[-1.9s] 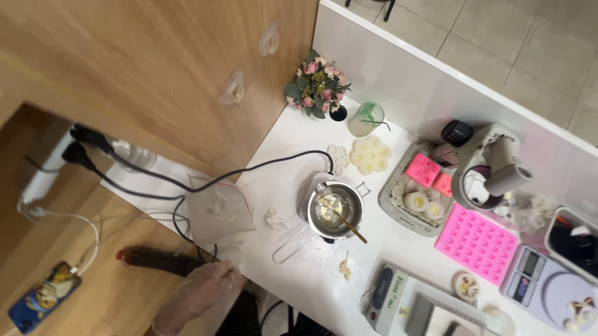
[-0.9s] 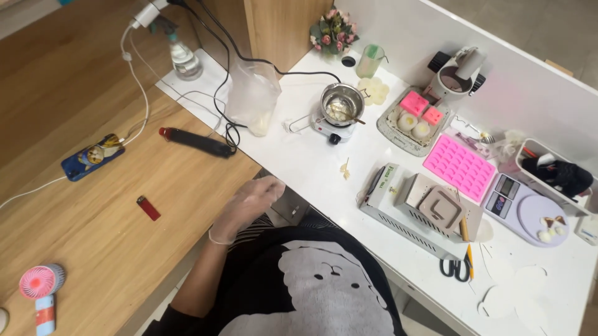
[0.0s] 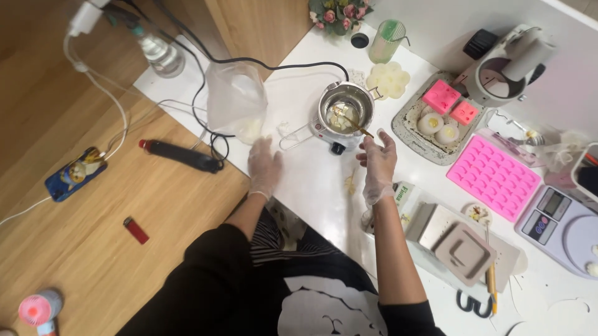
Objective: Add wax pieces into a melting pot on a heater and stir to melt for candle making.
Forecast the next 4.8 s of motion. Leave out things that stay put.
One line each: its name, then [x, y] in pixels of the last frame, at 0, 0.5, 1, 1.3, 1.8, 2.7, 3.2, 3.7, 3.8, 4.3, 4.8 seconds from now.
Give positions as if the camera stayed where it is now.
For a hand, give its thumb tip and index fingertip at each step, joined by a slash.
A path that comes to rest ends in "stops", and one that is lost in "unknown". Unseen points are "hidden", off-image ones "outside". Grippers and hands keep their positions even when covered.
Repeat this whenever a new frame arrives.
gold metal spoon: [354, 124] [359, 123] [354, 115] [357, 113] [360, 105] [348, 108] [352, 97] [353, 104] [354, 105] [355, 110] [360, 108]
right hand: [367, 138]/[381, 135] [371, 129]/[375, 123] [366, 118]/[370, 109] [368, 111]/[364, 105] [365, 108]/[365, 100] [361, 116]/[353, 109] [366, 110]/[357, 103] [367, 114]/[360, 107] [368, 118]/[360, 110] [366, 122]/[359, 113] [373, 119]/[366, 108]

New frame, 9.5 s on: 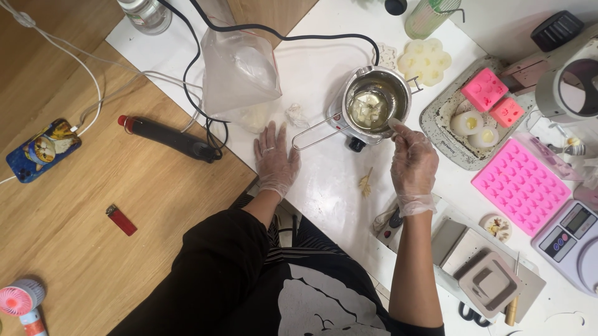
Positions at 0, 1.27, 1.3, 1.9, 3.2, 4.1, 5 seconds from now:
right hand: [400, 138]/[393, 127] [412, 135]/[404, 125] [413, 133]/[406, 123] [410, 135]/[404, 122] [410, 144]/[453, 132] [325, 214]/[333, 193] [323, 214]/[333, 194]

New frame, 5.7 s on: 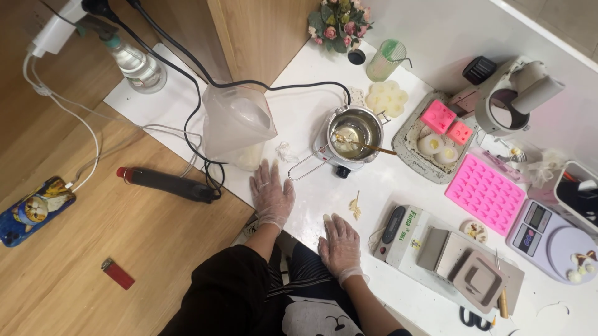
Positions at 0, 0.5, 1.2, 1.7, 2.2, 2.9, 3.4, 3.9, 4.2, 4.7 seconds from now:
gold metal spoon: [372, 147] [372, 147] [372, 147] [372, 147] [367, 143] [374, 137] [378, 142] [369, 149] [363, 131] [370, 137]
right hand: [321, 239]/[328, 217] [319, 239]/[325, 217] [317, 240]/[323, 218] [333, 219]/[338, 210] [387, 146]/[389, 141] [395, 136]/[389, 131] [399, 141]/[395, 135] [390, 153]/[385, 145] [382, 142]/[376, 133] [389, 142]/[382, 133]

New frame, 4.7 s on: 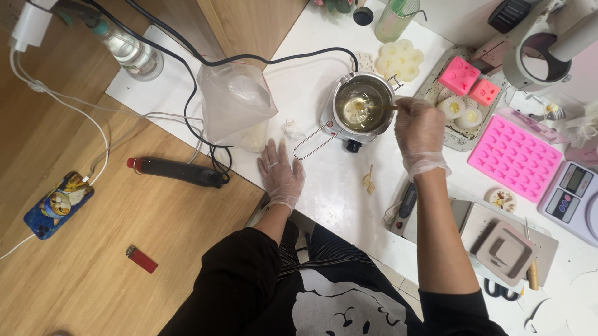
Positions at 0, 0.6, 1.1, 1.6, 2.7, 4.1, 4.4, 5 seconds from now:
gold metal spoon: [381, 106] [376, 105] [385, 113] [384, 120] [384, 114] [384, 107] [381, 124] [363, 113]
right hand: [404, 110]/[395, 101] [400, 112]/[391, 104] [410, 113]/[402, 105] [406, 120]/[398, 112] [414, 113]/[404, 107] [415, 112]/[404, 106] [412, 121]/[401, 118] [386, 115]/[380, 107]

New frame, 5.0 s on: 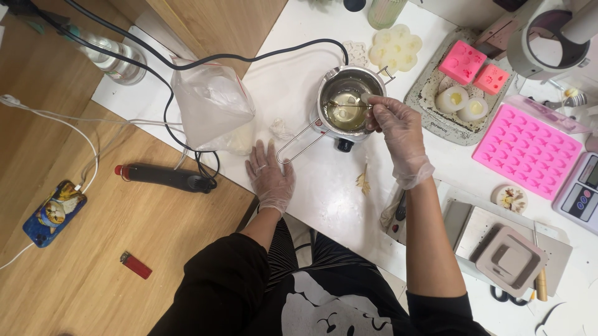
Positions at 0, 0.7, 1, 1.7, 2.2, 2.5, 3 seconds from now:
gold metal spoon: [352, 105] [359, 113] [377, 99] [378, 101] [369, 122] [370, 101] [370, 117]
right hand: [373, 109]/[367, 100] [386, 127]/[376, 116] [399, 118]/[392, 107] [400, 117]/[390, 108] [398, 128]/[386, 122] [394, 115]/[382, 106] [388, 119]/[384, 115]

